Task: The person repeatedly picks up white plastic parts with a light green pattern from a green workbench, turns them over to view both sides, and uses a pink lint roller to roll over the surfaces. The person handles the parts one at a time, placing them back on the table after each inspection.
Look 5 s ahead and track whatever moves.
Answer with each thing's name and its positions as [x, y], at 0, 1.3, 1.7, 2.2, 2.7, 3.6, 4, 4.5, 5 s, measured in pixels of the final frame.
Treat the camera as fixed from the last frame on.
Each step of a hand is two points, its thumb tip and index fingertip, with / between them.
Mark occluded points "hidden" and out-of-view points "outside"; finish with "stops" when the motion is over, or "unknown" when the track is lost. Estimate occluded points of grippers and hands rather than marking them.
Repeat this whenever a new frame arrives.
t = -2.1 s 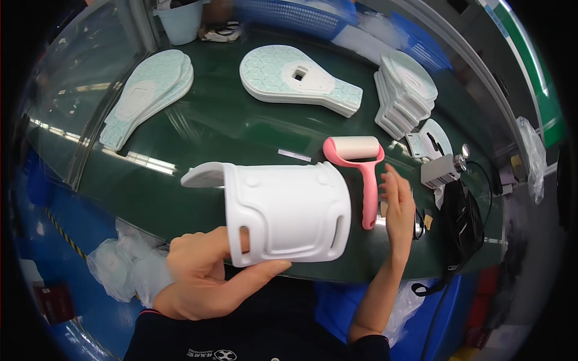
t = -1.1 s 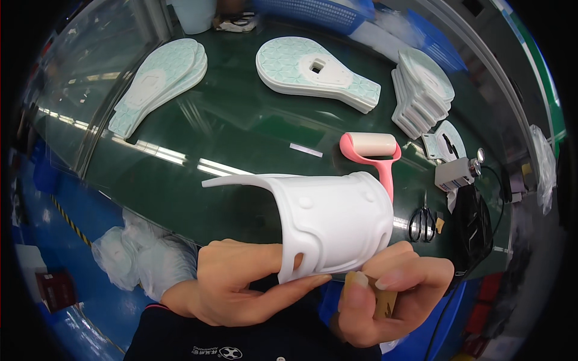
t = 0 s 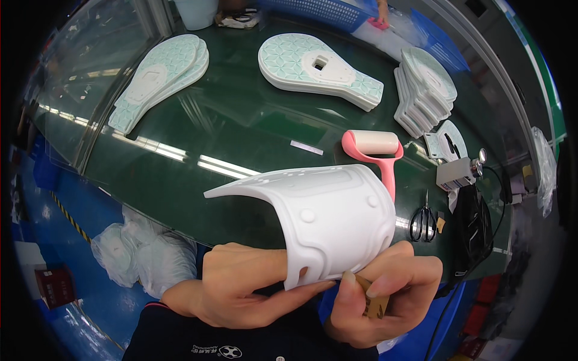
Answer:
white paddle-shaped part with green pattern: [323, 212] [327, 227] [316, 223] [341, 182] [342, 233] [339, 273] [354, 225] [334, 245] [336, 235]
small tan and dark sandpaper piece: [376, 300] [407, 204] hidden hidden hidden hidden hidden hidden hidden
left hand: [319, 282]/[325, 261] [320, 300]/[317, 275] [310, 297]/[308, 272] [275, 313]/[269, 286] [285, 290]/[287, 282] [289, 290]/[302, 303] [313, 304]/[275, 169] [309, 279]/[332, 267] [302, 296]/[288, 175]
right hand: [323, 284]/[371, 285] [426, 204]/[426, 198] [361, 235]/[313, 233] [376, 187]/[357, 142] [378, 247]/[358, 206] [343, 296]/[421, 246] [429, 276]/[465, 218] [348, 243]/[366, 207] [371, 271]/[383, 237]

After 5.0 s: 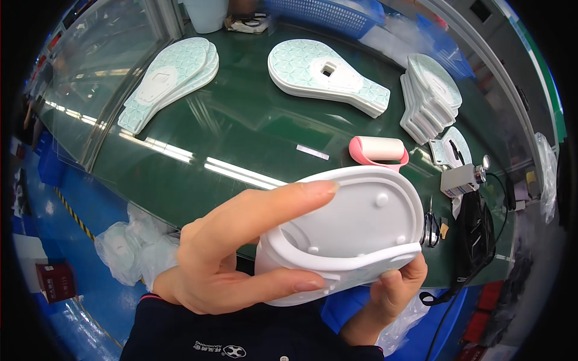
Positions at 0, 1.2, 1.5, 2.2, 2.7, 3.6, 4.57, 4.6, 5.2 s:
white paddle-shaped part with green pattern: [343, 236] [367, 234] [364, 232] [331, 232] [320, 226] [330, 228] [310, 228] [304, 221] [336, 226]
left hand: [310, 294]/[304, 178] [220, 258]/[256, 183] [194, 297]/[203, 266] [298, 277]/[308, 259] [306, 274]/[314, 251] [312, 274]/[318, 258] [276, 249]/[269, 229] [273, 242]/[269, 223] [301, 266]/[299, 197]
right hand: [376, 273]/[388, 241] [422, 273]/[427, 256] [419, 274]/[428, 254] [389, 224]/[398, 188] [337, 279]/[378, 205] [347, 276]/[382, 212] [411, 201]/[346, 184] [416, 203]/[349, 184] [366, 255]/[380, 231]

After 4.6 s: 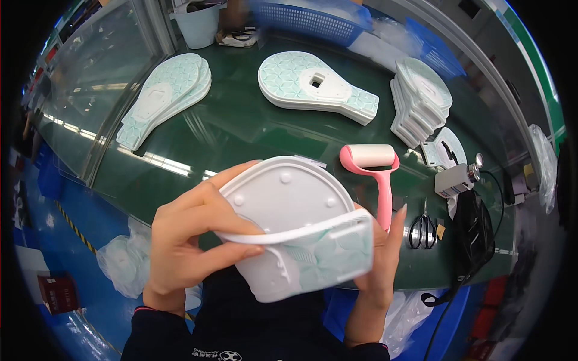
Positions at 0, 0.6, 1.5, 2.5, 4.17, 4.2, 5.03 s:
white paddle-shaped part with green pattern: [294, 230] [323, 234] [323, 232] [358, 272] [333, 256] [333, 257] [328, 274]
left hand: [263, 251]/[258, 233] [290, 272]/[284, 209] [281, 254]/[260, 175] [291, 286]/[294, 267] [341, 296]/[345, 260] [343, 295]/[346, 262] [323, 289]/[320, 262]
right hand: [405, 208]/[338, 193] [357, 260]/[369, 237] [359, 256]/[379, 224] [394, 294]/[419, 235] [393, 234]/[382, 201] [394, 236]/[383, 202] [339, 285]/[356, 254]

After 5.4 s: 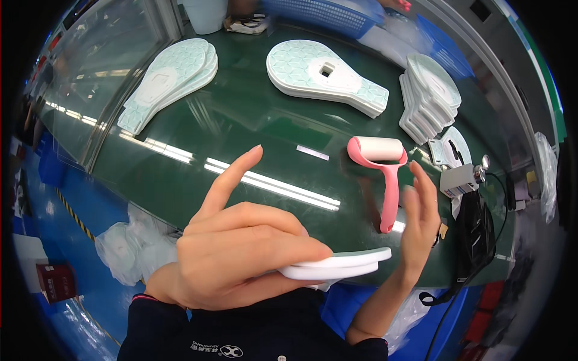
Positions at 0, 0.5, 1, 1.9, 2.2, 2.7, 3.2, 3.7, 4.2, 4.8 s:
white paddle-shaped part with green pattern: [330, 264] [320, 253] [300, 242] [325, 246] [316, 241] [326, 243] [330, 216] [314, 233] [305, 217] [294, 230]
pink lint roller: [384, 165] [457, 193] [450, 223] [370, 171] [370, 171] [370, 171] [370, 171] [370, 171] [448, 224] [424, 210]
left hand: [309, 270]/[315, 256] [302, 264]/[302, 245] [284, 247]/[282, 231] [294, 268]/[294, 241] [303, 273]/[303, 251] [315, 276]/[314, 251] [316, 257]/[328, 236] [302, 255]/[319, 237] [291, 240]/[306, 220] [283, 259]/[295, 237]
right hand: [406, 189]/[421, 168] [465, 220]/[464, 204] [471, 262]/[459, 241] [398, 246]/[392, 232] [374, 261]/[362, 238] [396, 276]/[351, 228] [413, 234]/[368, 192] [398, 189]/[412, 176] [451, 221]/[455, 199] [446, 226]/[437, 213]

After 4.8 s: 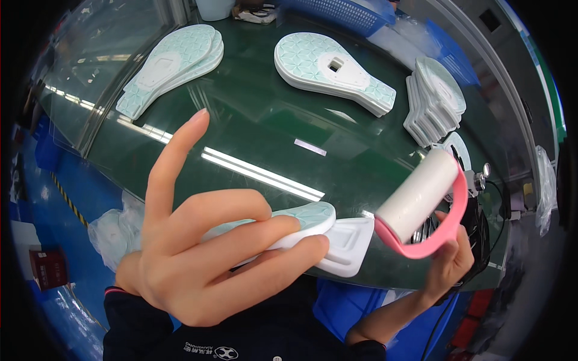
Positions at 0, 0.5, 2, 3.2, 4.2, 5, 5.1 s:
white paddle-shaped part with green pattern: [307, 228] [314, 204] [335, 266] [328, 166] [334, 68] [340, 66] [340, 66]
white paddle-shaped part with green pattern: [163, 66] [163, 66] [163, 66] [163, 66] [163, 66] [175, 39] [192, 63]
pink lint roller: [432, 215] [390, 261] [405, 174] stops
left hand: [293, 258]/[309, 236] [303, 228]/[316, 212] [284, 271]/[297, 274] [289, 125]/[302, 86] [298, 46]/[273, 38] [157, 21]/[157, 21] [154, 20]/[159, 22]
right hand: [450, 232]/[441, 219] [416, 282]/[430, 255] [391, 268]/[403, 253] [353, 211]/[322, 184] [386, 89]/[395, 96] [331, 240]/[337, 199] [305, 250]/[319, 189]

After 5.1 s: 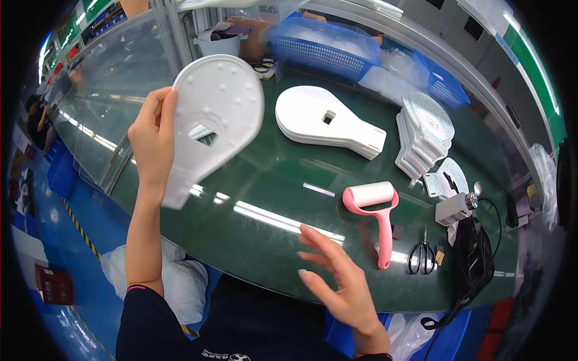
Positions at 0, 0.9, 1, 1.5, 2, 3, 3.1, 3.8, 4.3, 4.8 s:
white paddle-shaped part with green pattern: [206, 129] [365, 253] [370, 256] [373, 261] [373, 255] [364, 253] [356, 249] [326, 230] [338, 241] [403, 197]
left hand: [173, 92]/[176, 93] [305, 277]/[308, 223] [306, 285]/[310, 235] [290, 273]/[307, 258] [284, 270]/[299, 255] [269, 269]/[280, 254] [263, 266]/[272, 252] [210, 231]/[228, 216] [229, 222]/[261, 207] [284, 325]/[335, 281]
right hand: [303, 277]/[310, 230] [411, 293]/[436, 257] [385, 291]/[444, 265] [414, 296]/[443, 271] [425, 288]/[429, 267] [430, 285]/[421, 255] [429, 283]/[418, 252] [435, 282]/[390, 237] [425, 265]/[372, 227] [499, 193]/[431, 147]

